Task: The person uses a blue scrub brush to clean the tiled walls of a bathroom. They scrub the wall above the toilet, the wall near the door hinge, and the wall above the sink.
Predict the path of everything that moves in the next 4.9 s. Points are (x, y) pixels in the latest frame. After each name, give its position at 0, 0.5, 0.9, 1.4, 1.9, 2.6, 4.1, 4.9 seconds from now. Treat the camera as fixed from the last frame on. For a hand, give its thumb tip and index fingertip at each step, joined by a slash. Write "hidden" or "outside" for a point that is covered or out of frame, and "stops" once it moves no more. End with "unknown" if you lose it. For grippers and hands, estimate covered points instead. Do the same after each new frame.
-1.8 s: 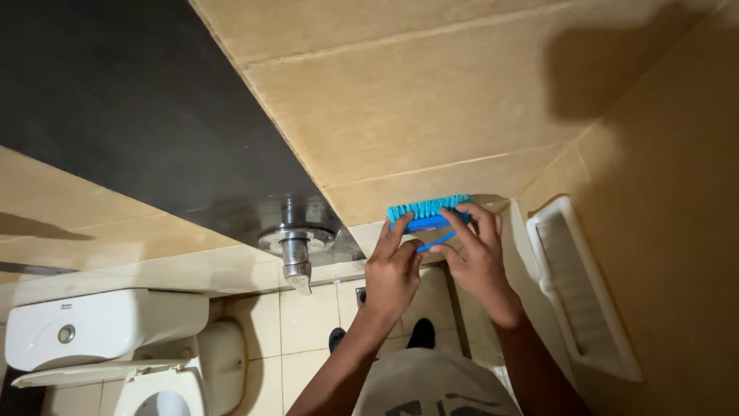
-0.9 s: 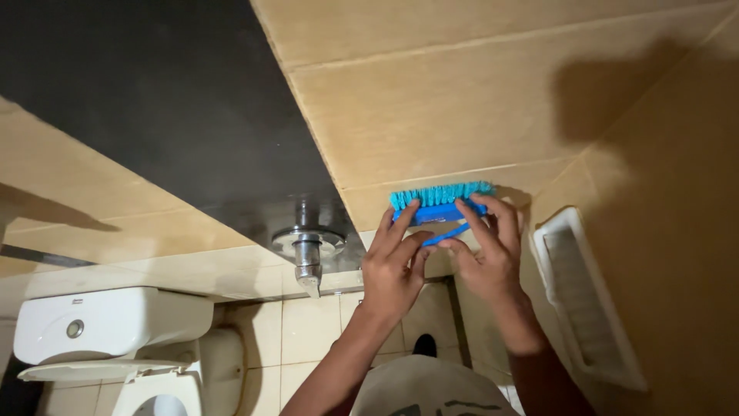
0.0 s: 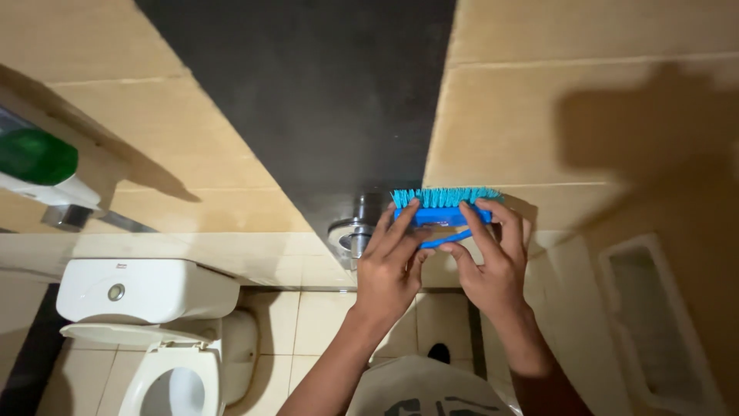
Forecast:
blue scrub brush: (445, 213) (420, 214) (423, 217) (428, 226) (431, 236) (437, 228) (517, 219) (502, 237)
left hand: (425, 248)/(429, 230) (399, 250)/(406, 227) (401, 254)/(409, 225) (409, 262)/(412, 228) (412, 268)/(415, 236) (418, 263)/(423, 233) (494, 255)/(501, 242) (483, 269)/(490, 251)
right hand: (442, 243)/(462, 207) (418, 248)/(434, 209) (427, 253)/(432, 217) (435, 257)/(434, 224) (432, 270)/(436, 232) (441, 260)/(446, 226) (522, 249)/(535, 219) (511, 263)/(514, 234)

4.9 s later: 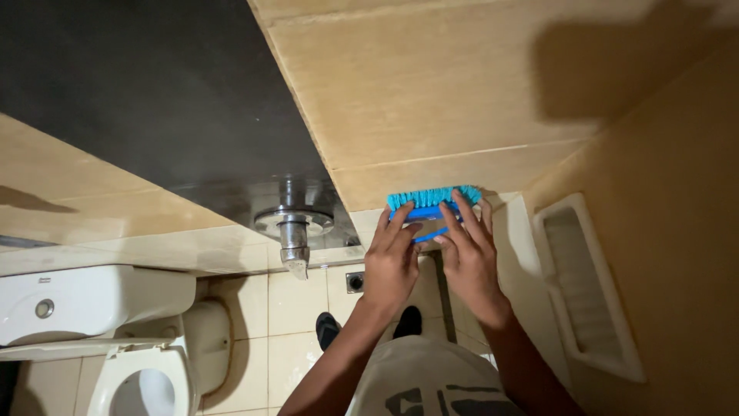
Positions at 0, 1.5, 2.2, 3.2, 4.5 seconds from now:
blue scrub brush: (432, 209) (348, 202) (240, 215) (228, 234) (263, 238)
left hand: (416, 244)/(419, 226) (333, 242)/(337, 227) (228, 257)/(223, 235) (227, 263)/(222, 256) (258, 266)/(255, 255)
right hand: (444, 235)/(442, 206) (362, 231)/(359, 206) (258, 242)/(247, 219) (236, 255)/(224, 240) (269, 264)/(283, 238)

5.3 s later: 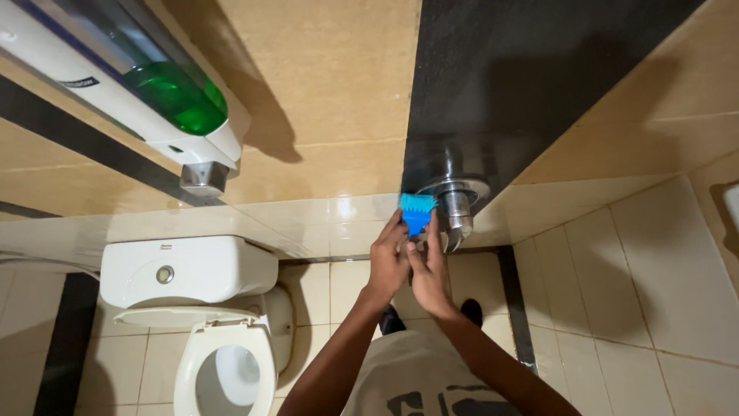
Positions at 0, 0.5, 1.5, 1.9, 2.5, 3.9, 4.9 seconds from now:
blue scrub brush: (417, 214) (440, 200) (473, 241) (462, 254) (468, 226) (486, 203) (464, 201)
left hand: (407, 243)/(410, 228) (430, 234)/(430, 207) (471, 273)/(469, 253) (460, 284)/(457, 268) (468, 263)/(473, 237) (497, 225)/(455, 195) (468, 224)/(432, 198)
right hand: (408, 244)/(433, 210) (425, 244)/(463, 201) (477, 273)/(490, 231) (468, 283)/(475, 246) (487, 248)/(486, 217) (504, 222)/(521, 195) (484, 213)/(497, 188)

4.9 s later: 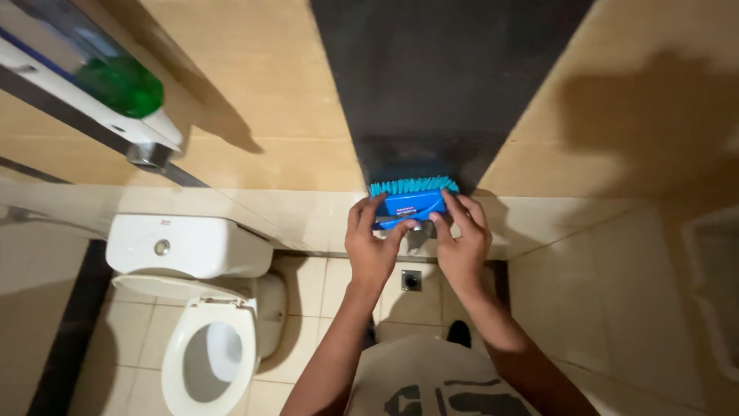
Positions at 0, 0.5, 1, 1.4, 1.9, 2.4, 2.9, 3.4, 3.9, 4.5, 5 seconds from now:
blue scrub brush: (413, 201) (383, 204) (387, 206) (390, 218) (387, 218) (388, 192) (383, 206) (383, 229) (394, 223) (444, 233) (453, 224)
left hand: (414, 223)/(383, 195) (383, 227)/(373, 203) (387, 232)/(376, 210) (389, 243)/(384, 219) (385, 240)/(379, 218) (385, 219)/(374, 192) (382, 227)/(373, 206) (373, 254)/(370, 226) (377, 246)/(377, 219) (448, 265)/(440, 250) (450, 254)/(447, 240)
right hand: (434, 215)/(446, 192) (391, 225)/(394, 206) (373, 244)/(397, 215) (377, 250)/(399, 226) (377, 253)/(400, 226) (367, 242)/(396, 207) (364, 251)/(391, 216) (367, 276)/(382, 243) (400, 274)/(412, 240) (450, 261)/(469, 226) (459, 246)/(472, 215)

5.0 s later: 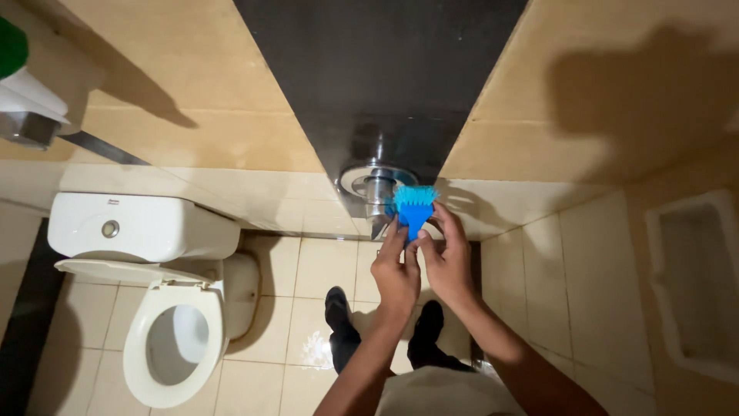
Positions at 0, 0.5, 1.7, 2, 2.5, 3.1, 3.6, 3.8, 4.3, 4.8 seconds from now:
blue scrub brush: (415, 209) (408, 201) (415, 187) (408, 201) (405, 212) (415, 189) (363, 186) (347, 185) (350, 200) (344, 206)
left hand: (411, 240)/(408, 226) (408, 228)/(400, 215) (413, 221)/(409, 196) (409, 230)/(406, 212) (401, 240)/(398, 227) (411, 223)/(409, 201) (357, 226)/(355, 200) (348, 219)/(345, 201) (346, 230)/(347, 213) (330, 232)/(329, 210)
right hand: (421, 233)/(435, 200) (412, 221)/(424, 197) (423, 211)/(434, 183) (417, 220)/(427, 197) (406, 228)/(417, 210) (426, 212)/(436, 186) (369, 223)/(387, 186) (337, 242)/(362, 199) (328, 252)/(353, 210) (346, 265)/(349, 235)

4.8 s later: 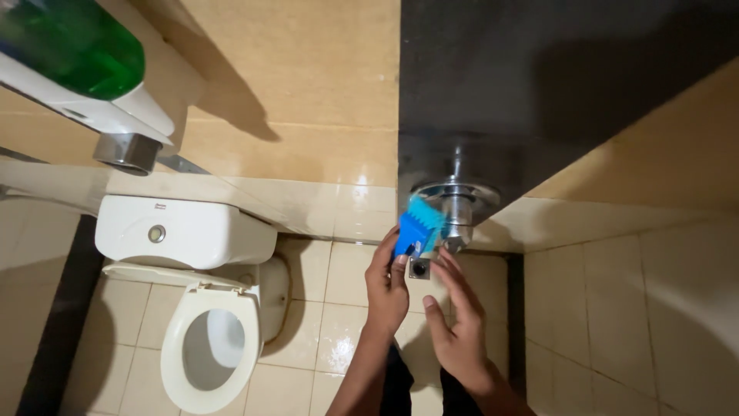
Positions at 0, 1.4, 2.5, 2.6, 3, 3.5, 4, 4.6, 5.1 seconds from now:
blue scrub brush: (419, 228) (439, 247) (453, 266) (453, 271) (450, 271) (456, 267) (403, 294) (293, 339) (251, 373)
left hand: (402, 255)/(402, 232) (435, 268)/(430, 253) (446, 296)/(433, 292) (444, 299)/(433, 292) (445, 302)/(432, 296) (453, 294)/(429, 277) (405, 321)/(384, 318) (302, 368)/(276, 370) (262, 404)/(236, 410)
right hand: (428, 296)/(433, 263) (473, 275)/(497, 237) (472, 282)/(493, 264) (470, 283)/(491, 267) (468, 282)/(487, 264) (482, 278)/(500, 257) (436, 306)/(456, 269) (323, 341)/(320, 318) (286, 366)/(278, 335)

